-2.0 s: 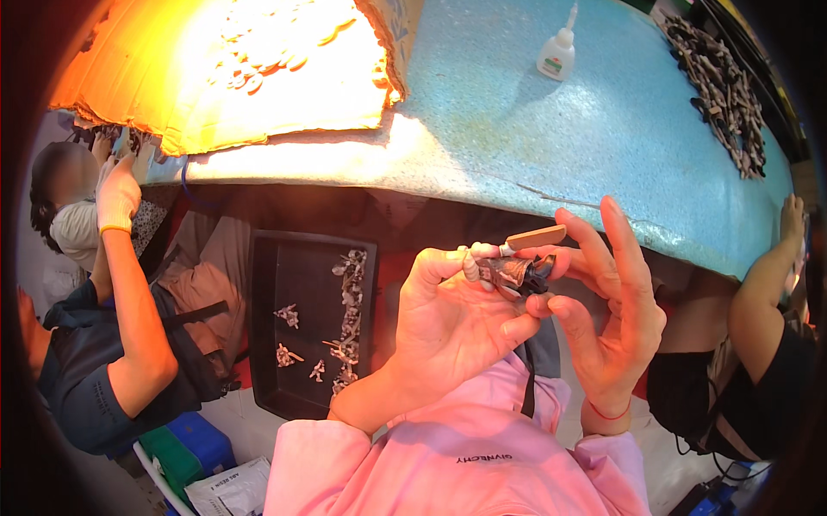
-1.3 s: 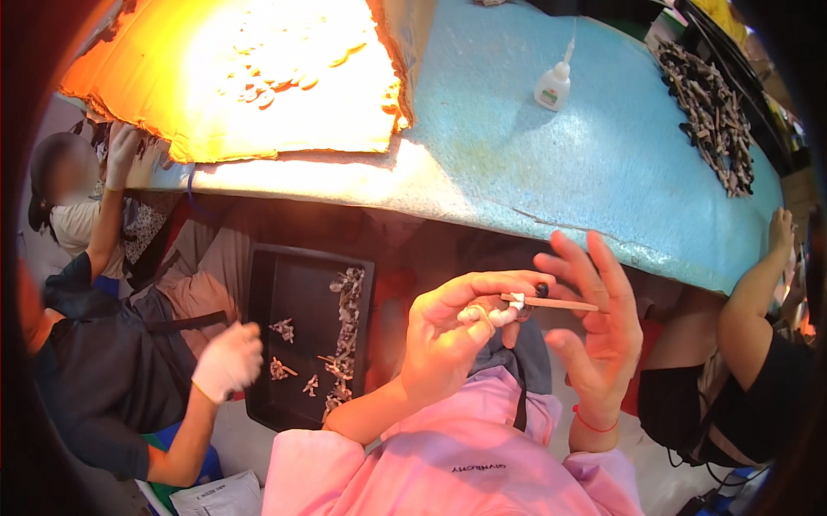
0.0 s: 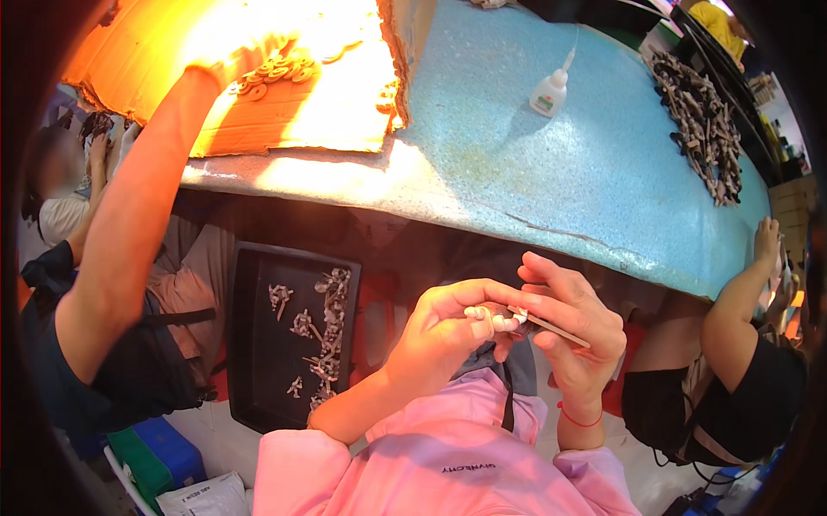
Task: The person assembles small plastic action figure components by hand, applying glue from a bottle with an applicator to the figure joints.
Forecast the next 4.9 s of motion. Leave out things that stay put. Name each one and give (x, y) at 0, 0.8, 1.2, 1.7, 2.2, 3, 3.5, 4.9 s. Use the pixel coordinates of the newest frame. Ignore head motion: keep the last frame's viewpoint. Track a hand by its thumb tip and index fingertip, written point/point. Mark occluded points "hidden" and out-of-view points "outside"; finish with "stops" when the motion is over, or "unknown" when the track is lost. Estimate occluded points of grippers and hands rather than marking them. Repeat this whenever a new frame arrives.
small action figure with brown sword: (509, 322) (528, 318) (530, 319) (536, 317) (528, 333) (536, 318) (533, 320) (530, 343)
left hand: (494, 324)/(525, 303) (494, 303)/(536, 305) (498, 305)/(541, 307) (496, 296)/(552, 305) (520, 344)/(555, 314) (493, 275)/(548, 326) (488, 268)/(548, 323) (539, 373)/(550, 318)
right hand: (530, 351)/(526, 292) (536, 332)/(542, 292) (540, 339)/(547, 291) (542, 325)/(551, 287) (545, 356)/(557, 307) (552, 330)/(571, 296) (564, 320)/(571, 301) (562, 358)/(549, 310)

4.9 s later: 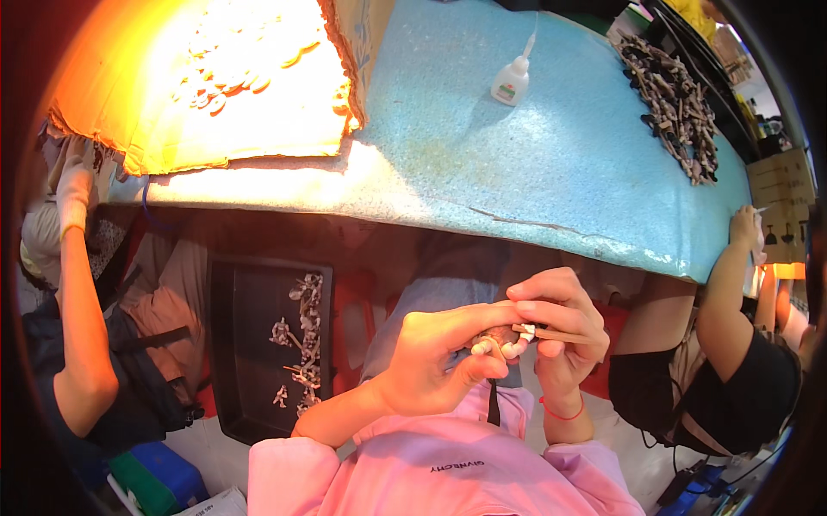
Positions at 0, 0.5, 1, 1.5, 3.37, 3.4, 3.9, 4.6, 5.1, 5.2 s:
small action figure with brown sword: (501, 342) (497, 341) (502, 333) (490, 336) (498, 315) (497, 315) (486, 317) (478, 331) (482, 353) (481, 354)
left hand: (513, 372)/(521, 314) (514, 376)/(517, 300) (492, 351)/(522, 295) (485, 356)/(520, 305) (446, 311)/(498, 291) (448, 313)/(498, 291) (431, 306)/(493, 298) (431, 323)/(494, 309) (476, 374)/(515, 332) (478, 379)/(521, 334)
right hand: (536, 356)/(519, 306) (514, 352)/(505, 310) (514, 345)/(519, 306) (496, 350)/(510, 312) (477, 337)/(497, 293) (477, 336)/(498, 293) (477, 340)/(490, 291) (471, 359)/(487, 308) (489, 382)/(502, 348) (490, 382)/(505, 352)

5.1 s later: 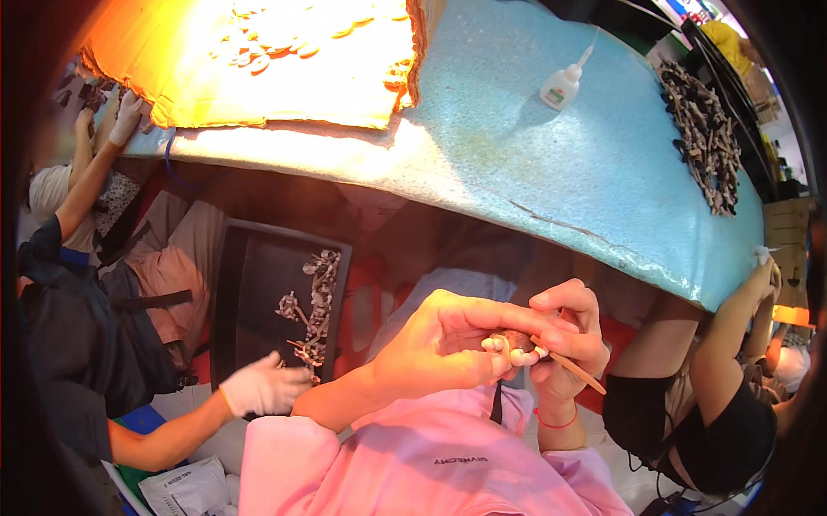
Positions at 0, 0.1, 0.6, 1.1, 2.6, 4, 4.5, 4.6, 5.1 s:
small action figure with brown sword: (516, 346) (515, 346) (516, 335) (518, 320) (514, 316) (513, 309) (523, 306) (520, 304) (504, 305)
left hand: (508, 366)/(549, 329) (510, 371)/(556, 331) (498, 344)/(538, 323) (474, 302)/(527, 304) (486, 312)/(528, 299) (471, 292)/(524, 293) (475, 294)/(522, 287) (461, 290)/(506, 282) (449, 268)/(487, 268)
right hand: (517, 376)/(538, 343) (517, 376)/(539, 346) (512, 374)/(535, 331) (502, 340)/(528, 298) (503, 344)/(525, 295) (500, 331)/(526, 282) (520, 329)/(544, 273) (509, 323)/(525, 276) (520, 332)/(536, 292)

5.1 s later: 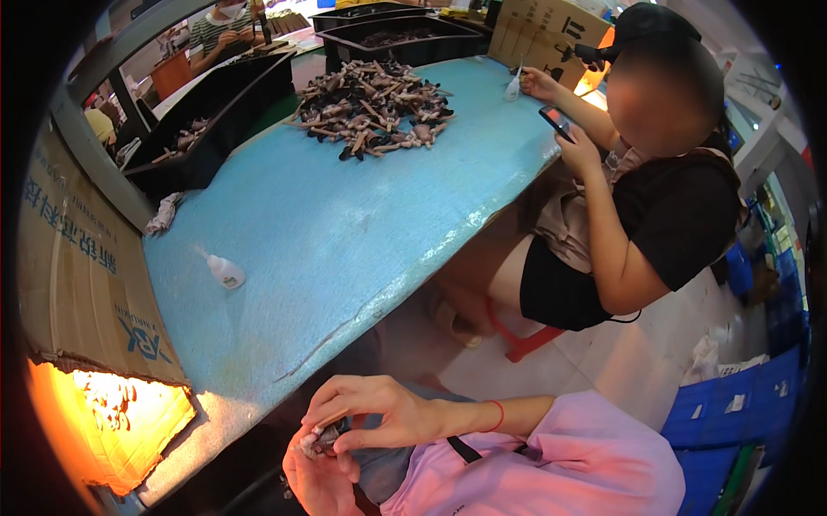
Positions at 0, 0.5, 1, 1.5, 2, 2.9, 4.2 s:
small action figure with brown sword: (323, 439) (344, 413) (338, 413) (331, 406) (322, 343) hidden hidden
left hand: (282, 450)/(303, 423) (299, 422)/(352, 396) (307, 426)/(335, 384) (293, 414)/(329, 388) (293, 408)/(332, 388) (331, 425)/(356, 408) (350, 436)/(363, 430)
right hand: (339, 448)/(313, 424) (374, 456)/(338, 392) (362, 420)/(345, 401) (350, 428)/(333, 381) (331, 351)/(323, 315) (270, 142)/(272, 138) (387, 118)/(381, 117)

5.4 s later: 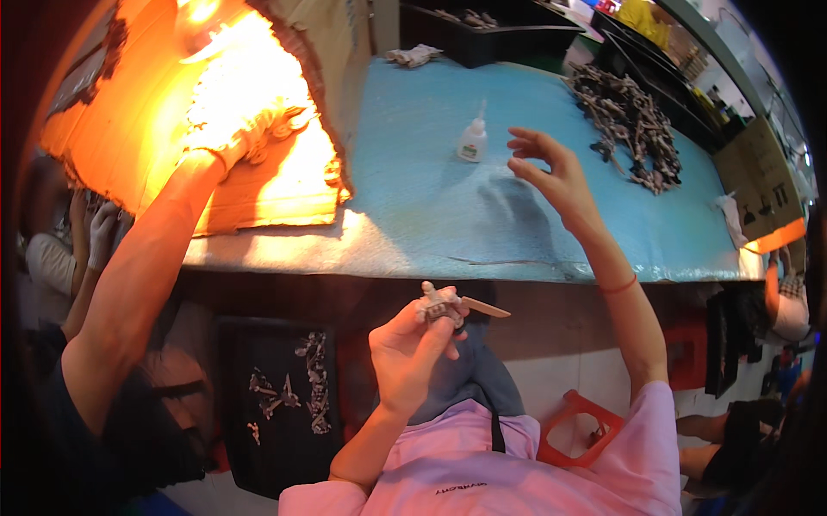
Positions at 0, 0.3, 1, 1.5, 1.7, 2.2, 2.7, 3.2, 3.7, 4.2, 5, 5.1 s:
small action figure with brown sword: (441, 306) (438, 317) (414, 322) (409, 324) (407, 324) (410, 324) (410, 327) (413, 330) (411, 334) (413, 337) stops
white glue bottle with applicator tip: (472, 142) (476, 147) (553, 359) (536, 382) (528, 381) (524, 382) (525, 381) (528, 379) (543, 376) (537, 383) stops
left hand: (444, 323)/(452, 298) (445, 332)/(439, 304) (409, 325)/(402, 302) (402, 329)/(395, 304) (402, 329)/(393, 302) (405, 329)/(395, 301) (408, 331)/(397, 305) (418, 338)/(400, 309) (420, 338)/(402, 309) unknown
right hand: (512, 160)/(512, 137) (477, 157)/(480, 142) (531, 391)/(548, 345) (508, 419)/(535, 366) (499, 416)/(528, 364) (498, 406)/(525, 358) (497, 410)/(523, 364) (504, 417)/(532, 365) (512, 418)/(540, 363) (509, 421)/(540, 370) (512, 426)/(539, 371) (516, 427)/(542, 373)

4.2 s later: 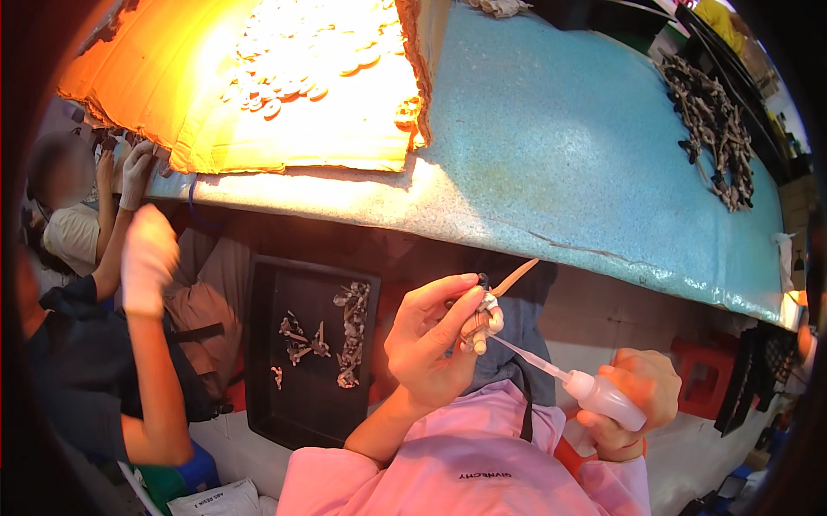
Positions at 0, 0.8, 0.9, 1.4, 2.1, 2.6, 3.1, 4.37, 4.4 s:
right hand: (563, 435)/(603, 382) (565, 440)/(603, 384) (568, 442)/(604, 386) (568, 432)/(612, 377) (563, 425)/(607, 374) (565, 425)/(608, 373) (562, 445)/(602, 383) (554, 421)/(596, 374) (556, 420)/(597, 373)

